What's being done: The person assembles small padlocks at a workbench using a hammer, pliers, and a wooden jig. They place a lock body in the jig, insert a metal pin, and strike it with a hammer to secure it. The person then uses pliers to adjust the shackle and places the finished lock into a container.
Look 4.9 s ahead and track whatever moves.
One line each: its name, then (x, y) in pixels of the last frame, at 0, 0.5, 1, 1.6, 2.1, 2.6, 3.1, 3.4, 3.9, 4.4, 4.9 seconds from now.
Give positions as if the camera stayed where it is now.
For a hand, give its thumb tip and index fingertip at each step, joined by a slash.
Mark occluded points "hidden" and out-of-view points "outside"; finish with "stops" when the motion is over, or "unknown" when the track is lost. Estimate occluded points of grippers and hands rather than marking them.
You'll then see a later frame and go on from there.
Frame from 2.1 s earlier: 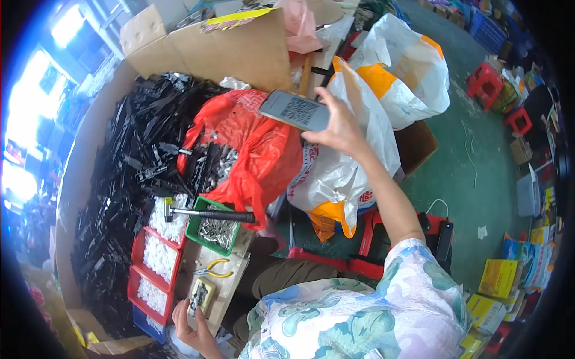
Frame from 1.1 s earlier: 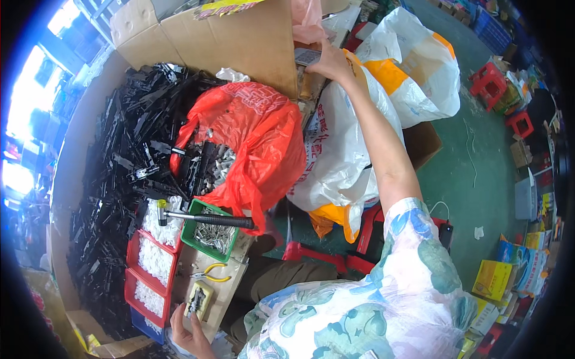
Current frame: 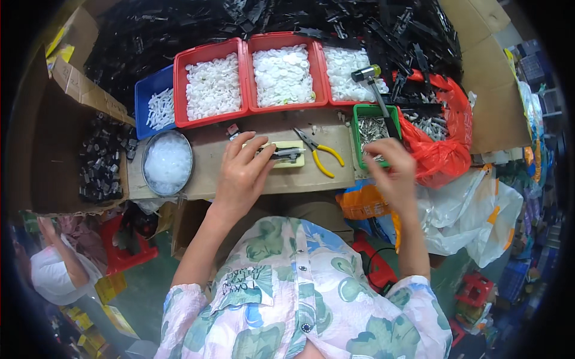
hammer with black handle: (385, 112) (385, 112) (385, 112) (385, 112) (385, 112) (385, 112) (385, 112) (385, 112) (386, 109) (371, 125) (331, 165)
black plastic housing cover: hidden hidden hidden (401, 54) (312, 136) (269, 165) (263, 154) (264, 155) (278, 153) stops
left hand: (268, 162)/(271, 147) (256, 171)/(258, 156) (254, 173)/(257, 156) (255, 175)/(256, 158) (270, 164)/(262, 133) (237, 162)/(243, 153) (217, 164)/(212, 151) (229, 168)/(222, 152) (268, 169)/(270, 152) (262, 168)/(267, 151) (268, 166)/(272, 150)
right hand: (366, 159)/(368, 149) (428, 117)/(428, 111) (423, 128)/(432, 123) (398, 58)/(404, 49) (348, 143)/(343, 150) (286, 175)/(283, 154) (279, 162)/(276, 145) (277, 164)/(274, 145) (387, 103)/(395, 98) (359, 134)/(364, 119) (326, 167)/(319, 143)

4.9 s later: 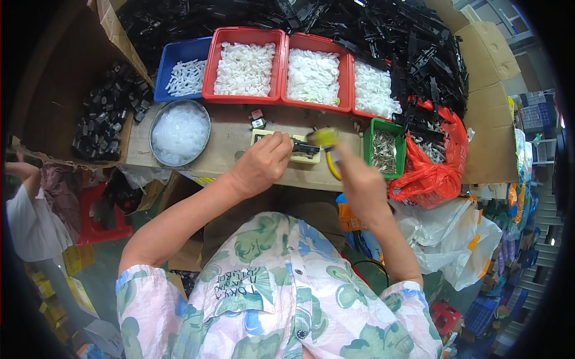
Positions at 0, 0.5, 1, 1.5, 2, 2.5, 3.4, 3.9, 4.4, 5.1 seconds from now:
hammer with black handle: (346, 166) (352, 161) (352, 161) (323, 154) (333, 170) (431, 132) (423, 130) stops
yellow-handled pliers: (332, 162) (332, 162) (332, 162) (332, 162) (332, 162) (332, 162) (342, 157) (324, 174) (317, 180) (330, 144)
black plastic housing cover: (296, 146) (294, 147) (286, 142) (284, 143) (279, 143) (300, 146) (281, 151) (292, 165) (270, 181) hidden
black plastic housing with white gears: (296, 151) (296, 151) hidden hidden hidden hidden (281, 153) (292, 167) (270, 183) hidden
left hand: (281, 158)/(289, 143) (280, 159)/(287, 143) (289, 177)/(298, 155) (284, 173)/(292, 155) (269, 165)/(276, 152) (288, 152)/(297, 134) (288, 157)/(284, 144) (300, 173)/(295, 160) (279, 187)/(285, 194) (252, 136)/(254, 123)
right hand: (339, 168)/(338, 143) (344, 159)/(346, 132) (337, 147)/(346, 111) (318, 152)/(312, 124) (323, 169)/(315, 148) (426, 121)/(430, 115) (349, 175)/(340, 170) (333, 187)/(329, 178) (329, 193)/(324, 183) (334, 157)/(339, 139)

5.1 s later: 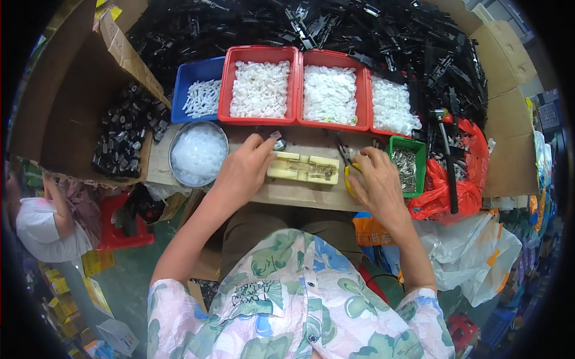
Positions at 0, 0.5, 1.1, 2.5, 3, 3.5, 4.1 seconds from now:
black plastic housing half: (304, 34) (300, 20) (320, 94) (300, 164) (300, 166) (295, 166) (304, 166)
small silver motor: (275, 136) (276, 139) (276, 142) (281, 156) (285, 163) stops
left hand: (271, 157)/(273, 144) (291, 147)/(280, 135) (282, 140)/(281, 131) (274, 160)/(278, 146) (280, 162)/(279, 156) (280, 157)/(279, 154) (216, 247)/(210, 249)
right hand: (354, 178)/(358, 159) (316, 33)/(306, 29) (342, 94)/(340, 89) (288, 165)/(288, 150) (290, 171)/(290, 157) (288, 170)/(290, 158) (406, 175)/(407, 168)

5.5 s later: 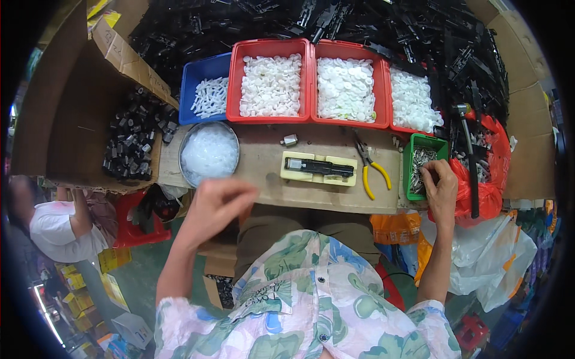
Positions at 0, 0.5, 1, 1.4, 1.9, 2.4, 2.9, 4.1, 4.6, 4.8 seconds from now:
small white plastic gear: hidden hidden (314, 124) (324, 167) (323, 174) (316, 183) (311, 168) hidden (306, 165) (306, 165)
thin metal pin: hidden hidden (357, 159) (331, 166) (329, 174) (320, 182) (315, 168) hidden hidden hidden
left hand: (253, 195)/(253, 193) (295, 96)/(290, 90) (307, 123)/(309, 120) (313, 168)/(320, 162) (314, 180)/(315, 172) (317, 192)/(317, 171) (303, 185)/(307, 168) (306, 173)/(310, 158) (353, 113)/(356, 107) (350, 110)/(352, 106)
right hand: (425, 170)/(427, 169) (423, 175)/(426, 174) (364, 159)/(365, 156) (334, 165)/(337, 161) (332, 179)/(338, 172) (324, 185)/(325, 178) (319, 167)/(321, 161) (431, 172)/(433, 166) (425, 177)/(428, 175) (425, 175)/(428, 173)

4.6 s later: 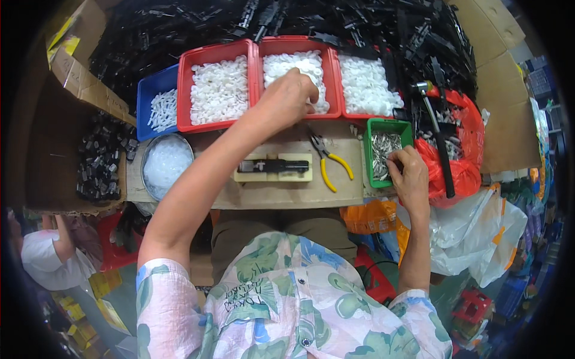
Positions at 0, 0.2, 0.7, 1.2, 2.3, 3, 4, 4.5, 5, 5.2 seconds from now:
small white plastic gear: hidden hidden (313, 135) (324, 160) (311, 172) (276, 167) (268, 166) (271, 167) hidden hidden
thin metal pin: hidden hidden (376, 155) (330, 163) (313, 170) (276, 168) (269, 167) hidden hidden hidden
left hand: (307, 106)/(309, 100) (304, 105)/(305, 100) (310, 138)/(309, 131) (319, 166)/(321, 156) (301, 182)/(305, 170) (270, 191)/(266, 174) (262, 193)/(270, 172) (265, 193)/(271, 173) (365, 125)/(368, 112) (374, 109)/(375, 103)
right hand: (392, 163)/(394, 160) (392, 160)/(394, 158) (382, 158)/(384, 155) (332, 170)/(340, 167) (316, 173)/(321, 165) (283, 172)/(283, 166) (277, 170)/(277, 162) (297, 172)/(297, 157) (380, 164)/(384, 159) (380, 160)/(382, 157)

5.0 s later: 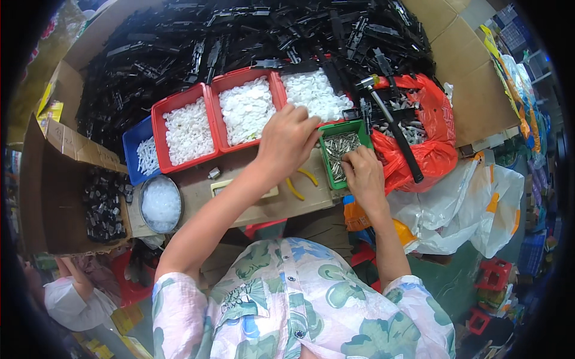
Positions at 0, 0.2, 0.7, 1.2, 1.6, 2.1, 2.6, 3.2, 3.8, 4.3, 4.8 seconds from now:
small white plastic gear: hidden hidden hidden (299, 127) (277, 159) (272, 170) (277, 180) (268, 182) (263, 188) (253, 198) (246, 191)
thin metal pin: hidden hidden hidden hidden hidden hidden (318, 166) (272, 184) (265, 189) (256, 198) (248, 191)
left hand: (316, 135)/(316, 122) (326, 116)/(326, 111) (330, 116)/(330, 112) (298, 132)/(292, 133) (275, 164)/(272, 161) (270, 177)/(266, 172) (275, 187)/(270, 178) (266, 190)/(263, 183) (257, 196)/(257, 188) (259, 208)/(254, 188) (246, 206)/(237, 188)
right hand: (345, 165)/(347, 160) (344, 161)/(345, 157) (343, 159)/(343, 155) (344, 137)/(345, 131) (332, 103)/(333, 103) (347, 160)/(346, 154) (325, 169)/(324, 164) (279, 190)/(280, 188) (268, 190)/(268, 184) (259, 198)/(258, 192) (255, 193)/(255, 190)

